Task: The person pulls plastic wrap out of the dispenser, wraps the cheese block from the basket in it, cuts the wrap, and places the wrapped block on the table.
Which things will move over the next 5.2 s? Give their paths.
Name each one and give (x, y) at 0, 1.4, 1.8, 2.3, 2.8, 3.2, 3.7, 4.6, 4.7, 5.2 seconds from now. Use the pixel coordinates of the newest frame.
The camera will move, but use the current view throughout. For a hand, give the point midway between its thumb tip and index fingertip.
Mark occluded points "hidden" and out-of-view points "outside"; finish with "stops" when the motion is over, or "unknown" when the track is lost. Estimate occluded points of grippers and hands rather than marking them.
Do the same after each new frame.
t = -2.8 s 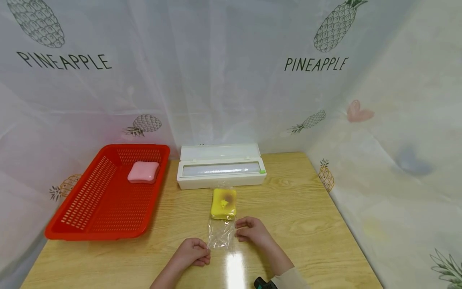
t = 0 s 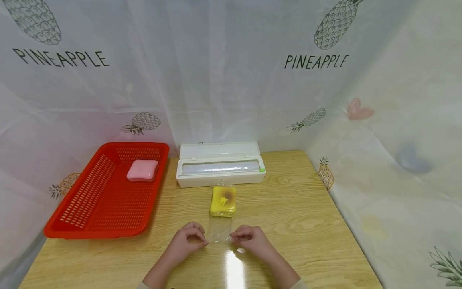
clear plastic wrap sheet: (220, 228) (222, 220) (222, 221) (221, 214) (222, 202) stops
left hand: (206, 247) (214, 229) (215, 227) (213, 222) (215, 203) (215, 196) (216, 192) (215, 197) stops
right hand: (234, 243) (231, 230) (226, 230) (227, 222) (230, 203) (230, 196) stops

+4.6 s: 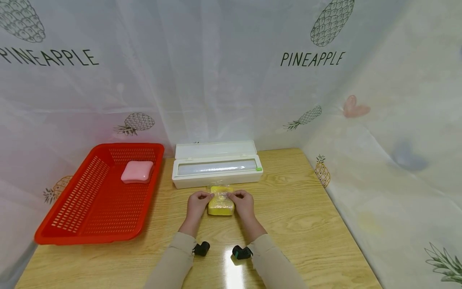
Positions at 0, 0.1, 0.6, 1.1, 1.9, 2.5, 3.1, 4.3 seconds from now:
yellow cheese block: (221, 201) (220, 201) (220, 203) (220, 205) (218, 210) (221, 201) (216, 201) (219, 208)
clear plastic wrap sheet: (221, 198) (220, 198) (220, 200) (220, 202) (220, 206) (225, 200) (222, 202) (221, 212)
right hand: (230, 197) (230, 197) (231, 197) (231, 199) (228, 203) (235, 201) (238, 200) (221, 207)

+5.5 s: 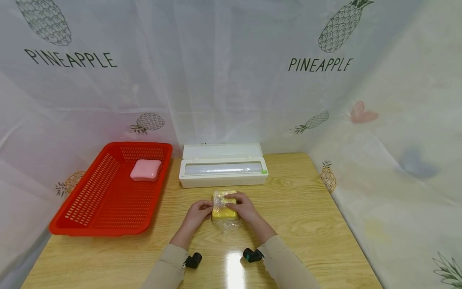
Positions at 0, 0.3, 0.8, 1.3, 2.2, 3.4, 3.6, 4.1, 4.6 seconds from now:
clear plastic wrap sheet: (225, 210) (226, 210) (227, 218) (228, 220) (226, 226) stops
left hand: (213, 210) (211, 213) (219, 224) (223, 226) (213, 241) (214, 236) (216, 238) stops
right hand: (226, 203) (232, 204) (240, 218) (242, 225) (240, 239) (229, 239) stops

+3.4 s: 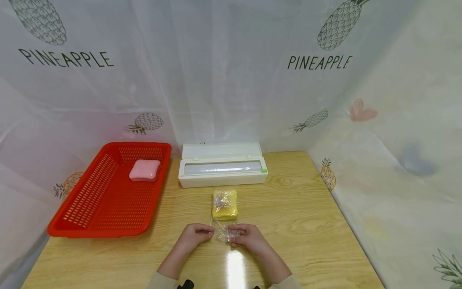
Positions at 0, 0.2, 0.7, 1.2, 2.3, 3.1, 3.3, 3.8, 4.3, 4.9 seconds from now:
clear plastic wrap sheet: (224, 227) (225, 228) (226, 228) (226, 228) (225, 228) (225, 219) (225, 213) (225, 199) stops
left hand: (214, 236) (216, 238) (221, 236) (219, 239) (218, 237) (219, 226) (218, 221) (217, 209) (217, 205) (218, 202)
right hand: (230, 239) (230, 239) (228, 239) (231, 239) (231, 242) (233, 227) (234, 221) (233, 205) (234, 201) (237, 201)

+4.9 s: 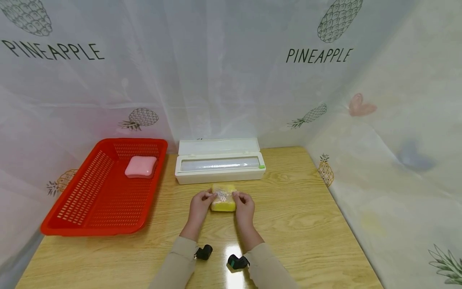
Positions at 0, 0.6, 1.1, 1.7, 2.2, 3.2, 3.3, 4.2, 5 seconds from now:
yellow cheese block: (223, 198) (222, 200) (221, 201) (220, 196) (219, 198) (223, 203) (223, 203) (224, 204) (238, 199)
clear plastic wrap sheet: (223, 197) (222, 199) (221, 200) (220, 196) (219, 198) (223, 203) (223, 203) (224, 204) (238, 199)
left hand: (215, 199) (213, 201) (213, 202) (207, 198) (209, 197) (212, 204) (212, 203) (214, 204) (230, 199)
right hand: (235, 197) (234, 198) (230, 200) (222, 202) (221, 203) (226, 207) (226, 207) (227, 204) (246, 199)

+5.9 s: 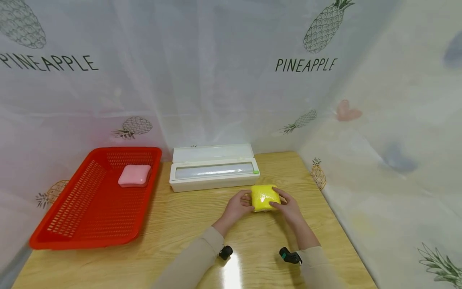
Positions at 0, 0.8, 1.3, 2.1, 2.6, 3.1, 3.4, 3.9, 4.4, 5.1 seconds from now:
yellow cheese block: (265, 197) (284, 183) stops
clear plastic wrap sheet: (265, 197) (284, 183) stops
left hand: (254, 203) (254, 205) (250, 206) (228, 189) (191, 170) (189, 171) (189, 173) (187, 173) (186, 170) (185, 165)
right hand: (273, 197) (295, 181) (294, 181) (280, 172) (253, 169) (241, 169) (240, 169) (239, 170) (237, 170) (231, 171)

